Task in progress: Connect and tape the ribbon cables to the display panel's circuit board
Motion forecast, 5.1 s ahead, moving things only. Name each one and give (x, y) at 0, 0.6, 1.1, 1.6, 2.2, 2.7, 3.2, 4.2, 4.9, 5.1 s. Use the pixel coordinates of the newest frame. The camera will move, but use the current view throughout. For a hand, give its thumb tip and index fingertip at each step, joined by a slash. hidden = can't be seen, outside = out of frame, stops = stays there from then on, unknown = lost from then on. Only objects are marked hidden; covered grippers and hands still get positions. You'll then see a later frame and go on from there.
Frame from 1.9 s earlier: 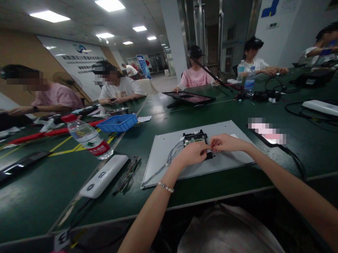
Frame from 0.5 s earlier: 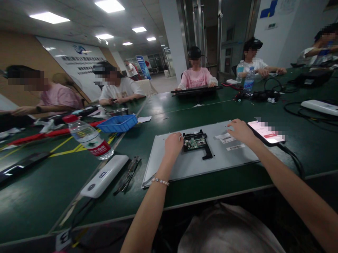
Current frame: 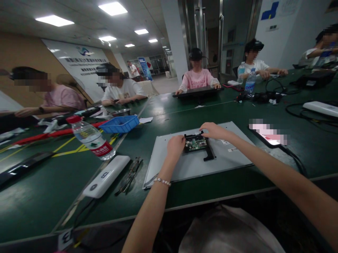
gray wire cable bundle: hidden hidden hidden (171, 160) (171, 160) (172, 161) (165, 168) (167, 168) (165, 169) (161, 172)
left hand: (184, 139)/(185, 140) (182, 139)/(183, 141) (182, 137)/(181, 140) (166, 129)/(165, 132) (179, 142)/(181, 142) (177, 140)/(179, 141) (183, 151)/(184, 151) (190, 152)/(188, 149) (184, 152)/(186, 152) (184, 150)/(185, 151)
right hand: (203, 134)/(200, 132) (209, 128)/(205, 130) (214, 129)/(209, 129) (213, 130)/(207, 129) (212, 131)/(206, 130) (212, 131)/(206, 131) (212, 132)/(206, 131) (211, 133)/(206, 132) (209, 133)/(204, 131) (203, 139)/(198, 129)

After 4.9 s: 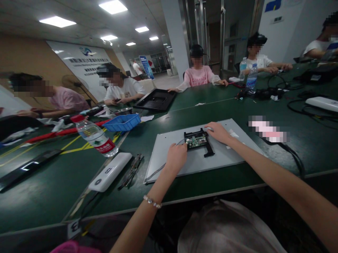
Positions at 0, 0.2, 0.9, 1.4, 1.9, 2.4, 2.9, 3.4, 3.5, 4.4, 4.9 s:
gray wire cable bundle: (164, 165) (160, 169) (155, 172) (155, 173) (160, 168) stops
left hand: (183, 149)/(185, 149) (183, 147)/(184, 148) (182, 137)/(183, 139) (187, 139)/(187, 137) (193, 142)/(188, 138) (192, 141)/(188, 137) (192, 141)/(188, 135) stops
right hand: (207, 130)/(203, 128) (201, 137)/(197, 127) (200, 140)/(197, 127) (200, 140)/(197, 127) (200, 139)/(197, 127) (211, 128)/(208, 125) (210, 129)/(208, 130) (200, 129)/(198, 130) (199, 130)/(197, 132) (199, 132)/(197, 133) (202, 127)/(199, 126)

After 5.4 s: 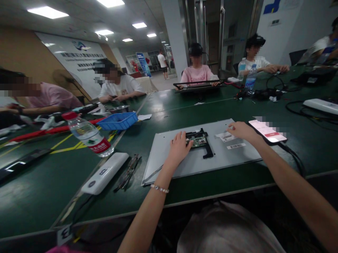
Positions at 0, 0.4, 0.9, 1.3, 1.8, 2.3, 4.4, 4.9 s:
white flat ribbon cable: (222, 135) (220, 133) (207, 147) (212, 148) (213, 149) (211, 146) (208, 153) (209, 156)
gray wire cable bundle: (158, 169) (158, 169) (158, 169) (158, 169) (158, 169) (158, 169) (158, 169) (168, 162)
left hand: (191, 141)/(186, 132) (184, 135)/(185, 128) (190, 136)/(195, 130) (205, 152)/(213, 148) stops
right hand: (228, 130)/(228, 129) (226, 130)/(224, 130) (214, 144)/(213, 143) (215, 147)/(213, 147) (216, 149)/(212, 149) (216, 147)/(213, 147) (231, 178)/(218, 170) (219, 165)/(212, 164)

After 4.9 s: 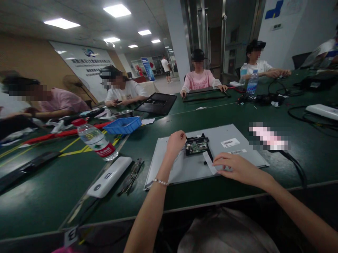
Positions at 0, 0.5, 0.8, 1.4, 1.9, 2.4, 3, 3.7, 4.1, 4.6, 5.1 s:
white flat ribbon cable: (210, 163) (208, 162) (212, 153) (225, 145) (220, 142) (220, 142) (220, 142) hidden hidden hidden hidden
left hand: (184, 135)/(186, 137) (187, 140)/(185, 141) (186, 141)/(186, 142) (180, 142)/(182, 141) (180, 143)/(182, 141) (180, 143)/(182, 142) (181, 143)/(183, 142) (183, 142)/(183, 144) (179, 141)/(181, 140) (185, 142)/(182, 142) (183, 140)/(183, 139)
right hand: (220, 171)/(213, 170) (216, 173)/(212, 176) (225, 159)/(217, 158) (233, 153)/(228, 148) (225, 158)/(222, 147) (226, 153)/(225, 145) (201, 138)/(200, 136) unknown

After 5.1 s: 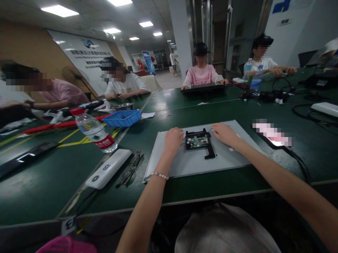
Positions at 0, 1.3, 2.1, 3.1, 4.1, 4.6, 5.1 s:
gray wire cable bundle: hidden (151, 176) (162, 166) (168, 159) stops
left hand: (183, 134)/(183, 134) (185, 137)/(187, 136) (198, 141)/(191, 138) stops
right hand: (214, 131)/(211, 130) (212, 133)/(208, 130) (214, 130)/(212, 126) (214, 129)/(214, 131) (202, 130)/(200, 133) (203, 131)/(200, 132) (206, 127)/(201, 127)

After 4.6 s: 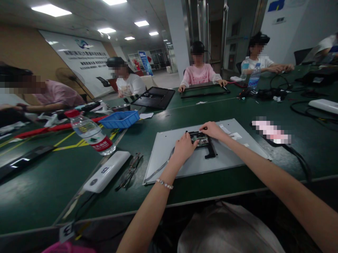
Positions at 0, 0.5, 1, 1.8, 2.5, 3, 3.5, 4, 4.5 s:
white flat ribbon cable: (224, 129) (225, 129) (225, 128) (222, 128) (215, 137) (211, 142) (220, 140) (218, 142) (223, 139)
folded eyeglasses: (130, 171) (130, 171) (130, 171) (130, 171) (130, 171) (130, 171) (130, 171) (136, 165) (174, 164)
left hand: (198, 141)/(190, 134) (198, 141)/(191, 136) (198, 140)/(190, 133) (197, 138)/(189, 129) (200, 135)/(195, 127) (202, 138)/(205, 137) (170, 136)/(167, 136) (132, 170)/(132, 174) (166, 171)/(164, 180)
right hand: (203, 130)/(199, 131) (205, 126)/(201, 126) (225, 128)/(223, 124) (226, 131)/(220, 126) (214, 136)/(211, 136) (215, 140)/(209, 140) (219, 132)/(217, 133) (212, 136)/(208, 137) (207, 175)/(190, 168)

